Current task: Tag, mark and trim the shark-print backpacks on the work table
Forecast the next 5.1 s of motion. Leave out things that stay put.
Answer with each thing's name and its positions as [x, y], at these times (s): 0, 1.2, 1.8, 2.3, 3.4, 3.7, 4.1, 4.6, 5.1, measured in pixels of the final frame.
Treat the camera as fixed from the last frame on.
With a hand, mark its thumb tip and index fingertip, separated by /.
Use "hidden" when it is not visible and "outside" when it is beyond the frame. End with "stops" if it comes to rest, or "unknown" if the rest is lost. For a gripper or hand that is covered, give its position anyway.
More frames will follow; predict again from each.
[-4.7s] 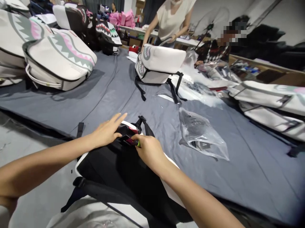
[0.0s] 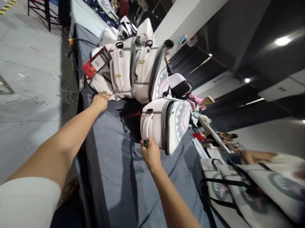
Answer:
white shark-print backpack: [100, 76] hidden outside stops
left hand: [106, 102]/[108, 97] outside outside unknown

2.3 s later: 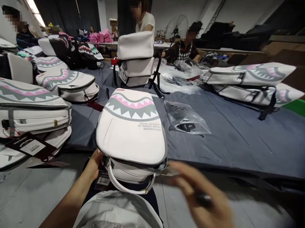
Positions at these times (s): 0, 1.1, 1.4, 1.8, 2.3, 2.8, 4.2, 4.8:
white shark-print backpack: [132, 134] [142, 143] [139, 143] [127, 133] [125, 147] [131, 133] [125, 126] [124, 129]
green marker pen: [203, 199] [133, 145] [168, 146] [156, 133] [151, 145] [157, 141] [160, 137] [159, 137]
left hand: [105, 145]/[108, 143] [122, 140]/[110, 126] [121, 146]/[108, 134] [108, 148]/[99, 138] [150, 135]/[144, 128] [143, 126]/[138, 119] [141, 136]/[141, 133] [141, 136]/[142, 133]
right hand: [170, 174]/[166, 162] [133, 150]/[128, 142] [161, 146]/[164, 142] [151, 130]/[152, 127] [148, 140]/[147, 137] [152, 140]/[155, 134] [149, 133]/[149, 134] [149, 133]/[149, 135]

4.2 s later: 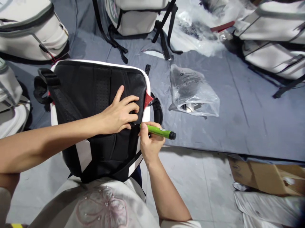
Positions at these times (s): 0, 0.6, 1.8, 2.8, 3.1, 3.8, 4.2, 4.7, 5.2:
white shark-print backpack: [101, 117] [100, 122] [127, 182] [128, 169] [128, 162] [124, 155] [120, 156] stops
green marker pen: [158, 131] [157, 131] [146, 165] [155, 158] [140, 151] [136, 144] [133, 144] [131, 147] [130, 146]
left hand: [131, 125]/[131, 122] [131, 125]/[132, 121] [126, 150]/[123, 145] [123, 135]/[142, 113] [124, 132]/[139, 111] [121, 129]/[138, 108] [123, 129]/[138, 108] [122, 127]/[138, 108] [123, 125]/[138, 108]
right hand: [142, 124]/[143, 125] [142, 124]/[142, 125] [138, 146]/[129, 145] [142, 153]/[142, 142] [130, 149]/[130, 144] [132, 145]/[125, 141] [131, 146]/[123, 141] [125, 145]/[122, 141] [124, 142]/[122, 140]

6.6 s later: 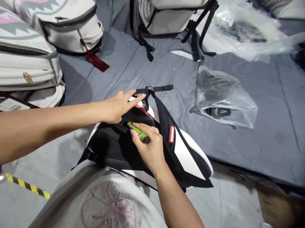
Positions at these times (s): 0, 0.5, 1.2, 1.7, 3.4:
green marker pen: [138, 132] [131, 129] [131, 127] [131, 128] hidden
right hand: [132, 131]/[130, 126] [126, 127]/[123, 122] [127, 128]/[120, 123] [127, 129]/[119, 123] [209, 114]/[211, 115]

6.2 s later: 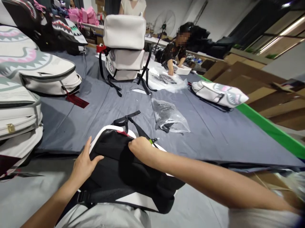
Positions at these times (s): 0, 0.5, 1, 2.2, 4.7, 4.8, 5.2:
white shark-print backpack: [126, 171] [137, 159] outside [161, 95] stops
white shark-print backpack: [43, 72] [43, 72] [43, 72] [43, 72] [87, 142] [86, 141] [86, 149]
green marker pen: [152, 141] [183, 187] [189, 139] hidden [128, 140] [127, 141] [138, 153]
left hand: [100, 154]/[90, 138] [126, 164]/[131, 143] [100, 90]/[112, 32] [105, 100]/[102, 87] unknown
right hand: [135, 149]/[129, 154] [171, 195]/[162, 177] [163, 131]/[159, 133] unknown

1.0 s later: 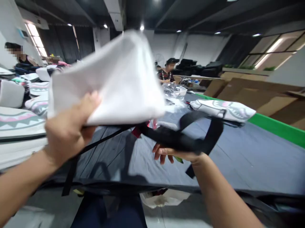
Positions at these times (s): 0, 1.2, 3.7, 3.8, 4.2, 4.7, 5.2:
white shark-print backpack: [107, 85] [156, 118] stops
white shark-print backpack: [67, 107] [67, 107] [91, 166] [90, 165] [88, 169] [102, 178] [98, 171]
green marker pen: [178, 158] hidden [129, 163] [129, 164] [134, 174] [140, 178] [138, 179]
left hand: [96, 124]/[99, 102] [109, 125]/[106, 115] unknown

